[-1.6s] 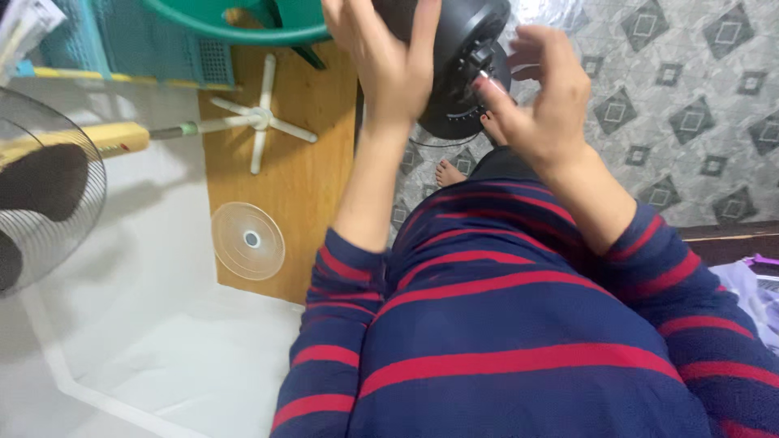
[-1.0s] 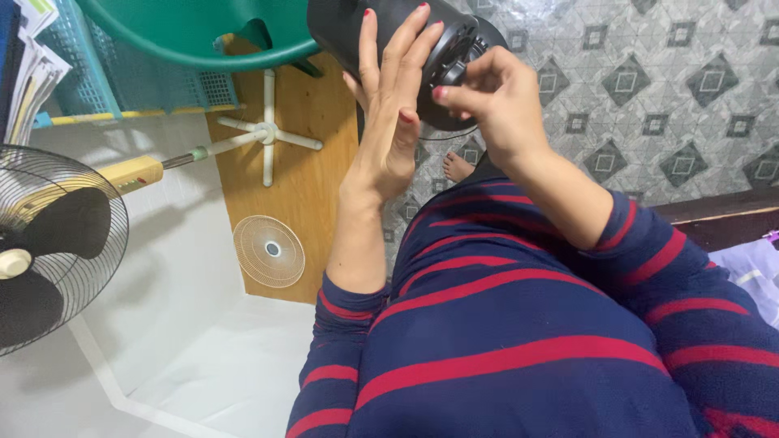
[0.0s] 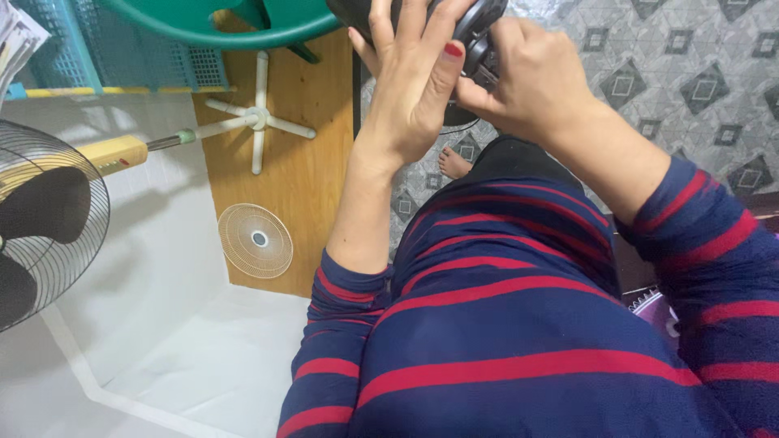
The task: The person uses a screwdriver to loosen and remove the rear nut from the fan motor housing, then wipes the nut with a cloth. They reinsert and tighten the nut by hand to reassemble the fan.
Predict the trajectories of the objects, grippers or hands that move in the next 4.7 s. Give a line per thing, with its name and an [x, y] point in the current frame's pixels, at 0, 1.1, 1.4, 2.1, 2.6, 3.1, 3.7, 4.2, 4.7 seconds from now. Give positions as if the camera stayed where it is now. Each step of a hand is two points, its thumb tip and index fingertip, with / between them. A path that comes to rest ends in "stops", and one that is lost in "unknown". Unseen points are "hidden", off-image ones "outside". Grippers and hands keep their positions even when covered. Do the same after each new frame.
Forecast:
black plastic fan nut: [477, 54] [474, 57] [477, 48] [466, 43] [453, 72] [449, 69] [456, 59] [444, 58] [439, 61]
left hand: [457, 51]/[470, 2] [452, 52]/[470, 2] [462, 40]/outside [443, 120]/[443, 103] [436, 95]/[461, 78] [430, 93]/[454, 76] [446, 78]/[461, 64] [440, 74]/[456, 64] [434, 76]/[446, 70]
right hand: [459, 77]/[505, 50] [462, 80]/[497, 56] [456, 90]/[504, 43] [483, 41]/[483, 53] [460, 68]/[467, 57] [449, 56]/[461, 50] [464, 51]/[480, 43] [448, 47]/[465, 56] [446, 46]/[464, 65]

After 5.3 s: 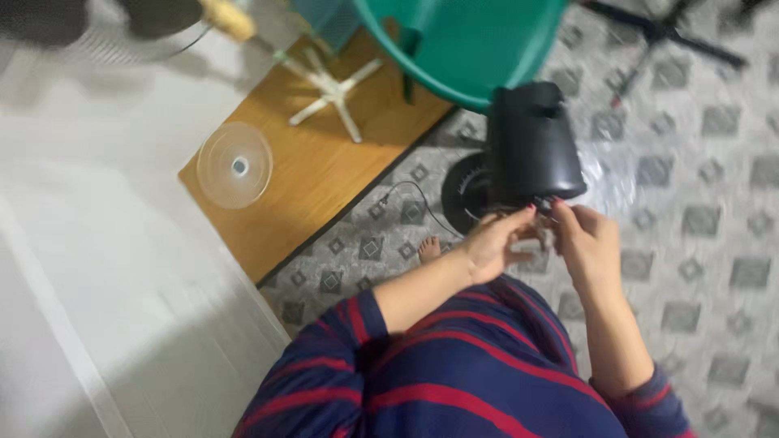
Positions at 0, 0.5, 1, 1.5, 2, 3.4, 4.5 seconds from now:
black plastic fan nut: [542, 206] [546, 196] [513, 222] [463, 210] [458, 190] [419, 160] [402, 152]
left hand: [528, 207]/[542, 211] [542, 198]/[548, 203] [506, 223]/[520, 220] [465, 227]/[456, 206] [471, 199]/[442, 202] [428, 157]/[407, 178] [419, 149]/[419, 168]
right hand: [558, 201]/[550, 219] [554, 202]/[554, 208] [576, 144]/[570, 145] [503, 173]/[443, 163] [470, 149]/[422, 147] [440, 142]/[379, 137] [417, 138]/[360, 133]

